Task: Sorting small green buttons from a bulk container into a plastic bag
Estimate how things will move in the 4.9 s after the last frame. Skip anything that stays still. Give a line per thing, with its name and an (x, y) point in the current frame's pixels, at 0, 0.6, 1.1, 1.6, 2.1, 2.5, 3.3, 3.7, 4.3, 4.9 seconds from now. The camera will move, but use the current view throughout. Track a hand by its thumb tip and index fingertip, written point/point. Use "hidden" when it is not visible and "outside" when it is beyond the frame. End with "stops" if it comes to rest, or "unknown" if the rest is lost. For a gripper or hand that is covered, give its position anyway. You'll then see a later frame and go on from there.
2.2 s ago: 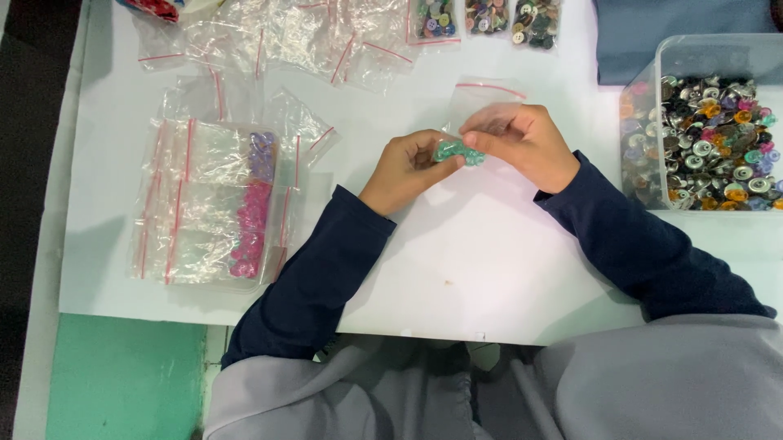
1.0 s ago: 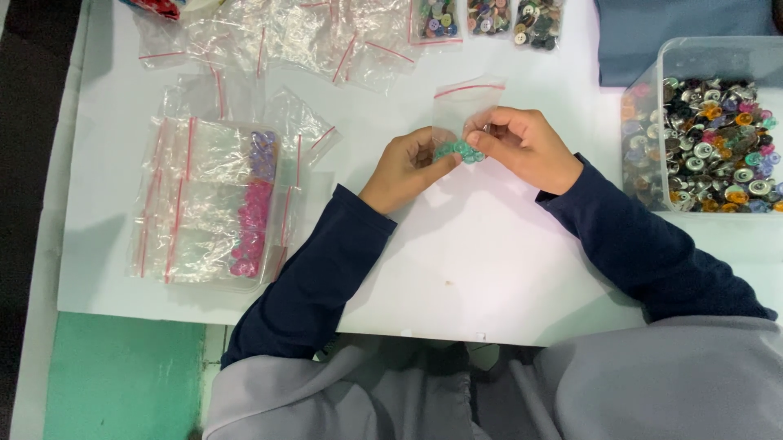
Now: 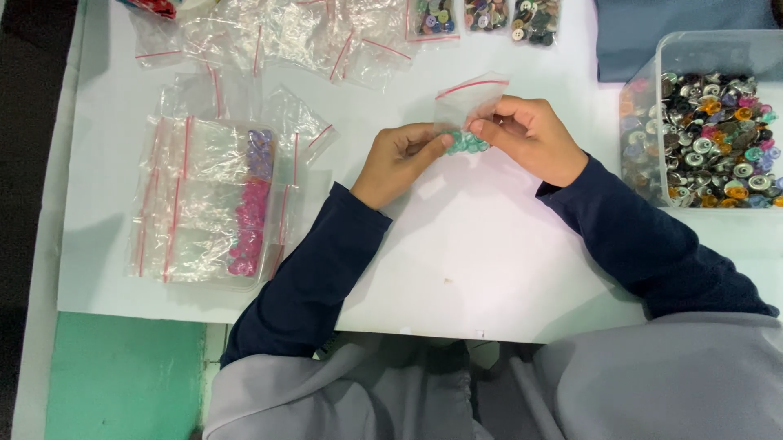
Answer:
small clear zip bag of green buttons: (467, 117) (471, 119) (467, 111) (468, 110) (475, 106) (481, 109) (492, 130) (497, 114) (492, 124) (477, 106)
left hand: (451, 138)/(457, 133) (450, 137)/(454, 132) (448, 138)/(455, 136) (464, 169)/(460, 151) (461, 159)/(456, 147) (457, 159)/(455, 150) (461, 157)/(464, 148) (463, 156)/(465, 150) (465, 160)/(463, 153) (455, 142)/(439, 152)
right hand: (473, 127)/(468, 125) (475, 131)/(475, 112) (461, 153)/(462, 127) (460, 151)/(461, 128) (471, 126)/(465, 121) (467, 145)/(464, 125) (471, 158)/(468, 123) (477, 144)/(472, 119) (477, 147)/(472, 118) (479, 124)/(483, 115)

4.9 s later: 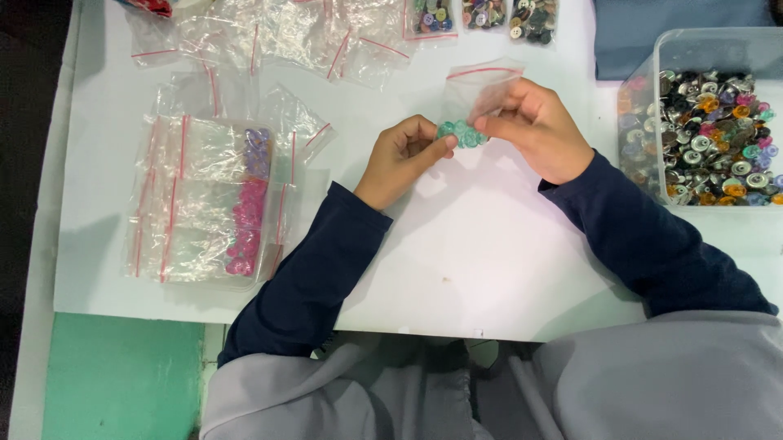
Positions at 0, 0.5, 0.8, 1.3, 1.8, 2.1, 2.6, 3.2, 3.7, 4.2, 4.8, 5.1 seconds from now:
small clear zip bag of green buttons: (475, 105) (466, 100) (460, 110) (471, 114) (477, 123) (476, 128) (484, 128) (485, 141) (487, 141) (470, 116) (452, 126) (451, 122)
left hand: (452, 141)/(436, 151) (447, 136)/(446, 118) (447, 138)/(444, 137) (457, 146)/(450, 123) (452, 164)/(449, 134) (452, 164)/(451, 135) (460, 161)/(454, 132) (462, 160)/(453, 131) (461, 158)/(460, 132) (449, 144)/(452, 135) (455, 147)/(455, 139) (455, 146)/(452, 143)
right hand: (477, 124)/(481, 114) (476, 122)/(484, 116) (471, 127)/(474, 122) (466, 141)/(466, 124) (451, 152)/(449, 141) (451, 154)/(449, 146) (461, 143)/(452, 141) (465, 142)/(462, 123) (468, 146)/(468, 116) (479, 130)/(476, 103) (476, 135)/(471, 106) (474, 136)/(474, 113)

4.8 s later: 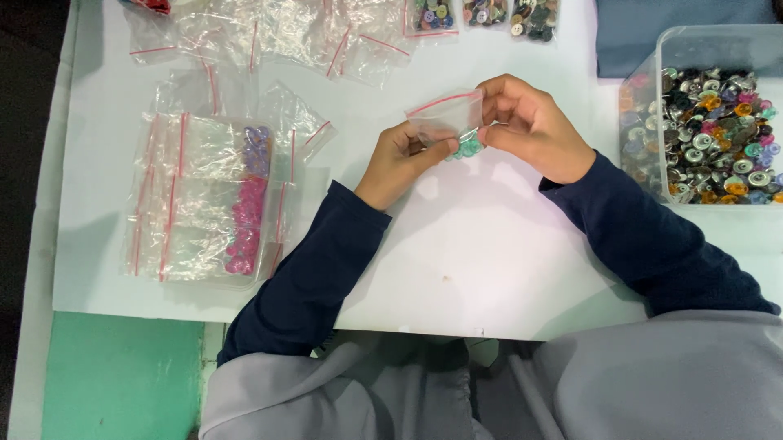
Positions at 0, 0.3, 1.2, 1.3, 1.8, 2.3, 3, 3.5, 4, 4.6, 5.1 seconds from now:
small clear zip bag of green buttons: (453, 125) (451, 120) (446, 118) (447, 121) (452, 140) (436, 114) (432, 115) (443, 129) (447, 124) (450, 126) (473, 136)
left hand: (455, 146)/(455, 137) (455, 144)/(452, 142) (450, 137)/(445, 135) (456, 140)/(448, 138) (458, 153)/(440, 158) (450, 132)/(438, 136) (449, 137)/(437, 137) (450, 147)/(447, 139) (454, 148)/(447, 146) (457, 151)/(445, 147) (476, 161)/(467, 153)
right hand: (477, 134)/(472, 104) (475, 135)/(475, 112) (470, 147)/(468, 141) (467, 152)/(468, 141) (468, 142)/(469, 146) (472, 135)/(462, 137) (459, 155)/(461, 134) (458, 158)/(462, 154) (467, 158)/(481, 116) (472, 162)/(481, 116) (481, 143)/(482, 141)

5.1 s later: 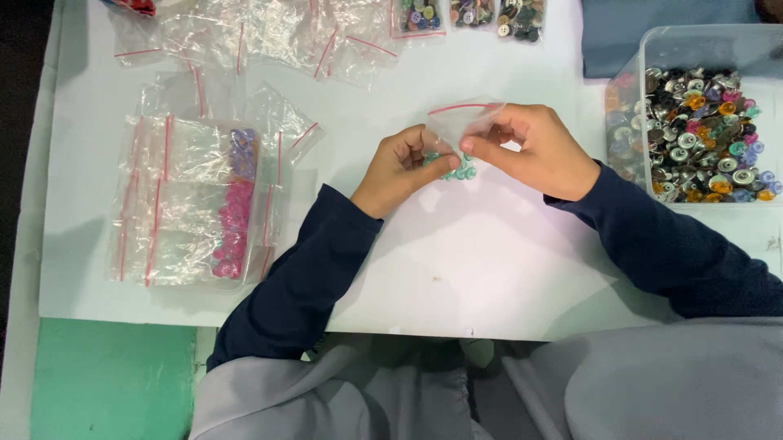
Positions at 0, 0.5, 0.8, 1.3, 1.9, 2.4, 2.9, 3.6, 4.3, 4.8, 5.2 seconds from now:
small clear zip bag of green buttons: (459, 138) (463, 138) (461, 132) (464, 112) (473, 120) (478, 122) (479, 130) (479, 127) (480, 123) (476, 134) (472, 129)
left hand: (462, 163)/(453, 155) (454, 145)/(449, 162) (450, 143)/(449, 159) (443, 144)/(438, 134) (454, 164)/(438, 125) (453, 156)/(431, 128) (453, 162)/(433, 133) (446, 151)/(425, 128) (457, 160)/(453, 146) (454, 166)/(443, 163) (451, 161)/(444, 161)
right hand: (466, 145)/(467, 143) (474, 146)/(477, 145) (474, 156)/(477, 154) (476, 127)/(473, 128) (456, 142)/(452, 135) (460, 131)/(451, 138) (457, 146)/(448, 143) (459, 141)/(457, 145) (459, 143)/(459, 137) (459, 149)/(455, 146) (455, 140)/(448, 136)

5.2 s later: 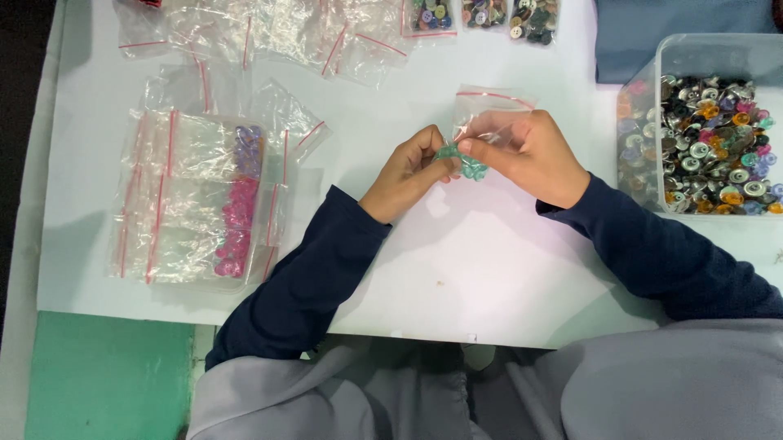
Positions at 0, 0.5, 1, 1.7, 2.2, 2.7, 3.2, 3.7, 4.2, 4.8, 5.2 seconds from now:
small clear zip bag of green buttons: (481, 133) (470, 146) (480, 138) (485, 137) (464, 177) (468, 177) (471, 171) (474, 172) (469, 178) (463, 172) (460, 173)
left hand: (459, 164)/(451, 164) (448, 166)/(439, 166) (456, 165)/(445, 167) (456, 149)/(459, 138) (451, 154)/(455, 155) (449, 141)/(451, 170) (445, 138)/(456, 163) (460, 146)/(451, 178) (462, 150)/(456, 186) (462, 149)/(464, 168) (455, 149)/(457, 167)
right hand: (464, 144)/(456, 140) (462, 161)/(455, 156) (464, 150)/(460, 153) (467, 150)/(461, 148) (472, 195)/(467, 184) (482, 139)/(484, 171) (481, 137)/(485, 170) (483, 139)/(494, 178) (467, 150)/(479, 183) (475, 149)/(482, 179) (465, 152)/(472, 179)

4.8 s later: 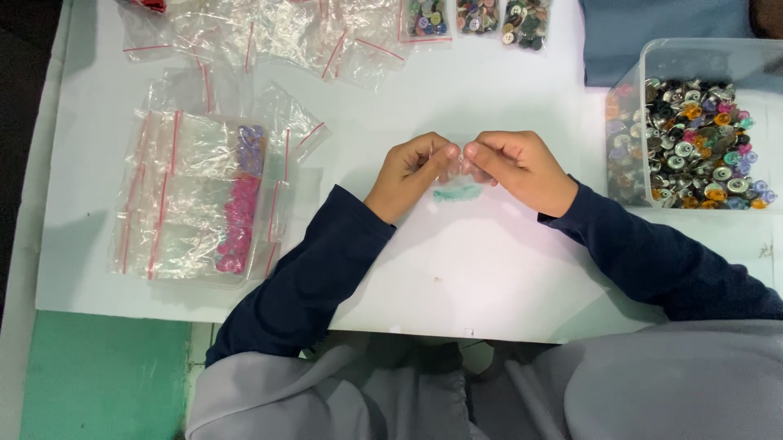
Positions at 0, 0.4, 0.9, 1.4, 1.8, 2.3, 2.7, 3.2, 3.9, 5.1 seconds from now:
small clear zip bag of green buttons: (459, 170) (456, 171) (460, 168) (463, 169) (463, 170) (463, 164) (455, 161) (448, 161) (255, 193) (197, 262)
left hand: (457, 148)/(460, 166) (451, 148)/(453, 166) (443, 135)/(438, 172) (451, 143)/(450, 172) (459, 152)/(458, 168) (449, 140)/(443, 160) (433, 130)/(433, 156) (417, 126)/(431, 162) (301, 230)/(270, 213) (244, 266)/(216, 265)
right hand: (470, 148)/(477, 177) (461, 151)/(467, 177) (479, 138)/(477, 171) (470, 156)/(473, 169) (463, 156)/(462, 174) (483, 136)/(484, 163) (478, 142)/(480, 169) (457, 202)/(449, 171) (318, 212)/(313, 175) (249, 235)/(240, 224)

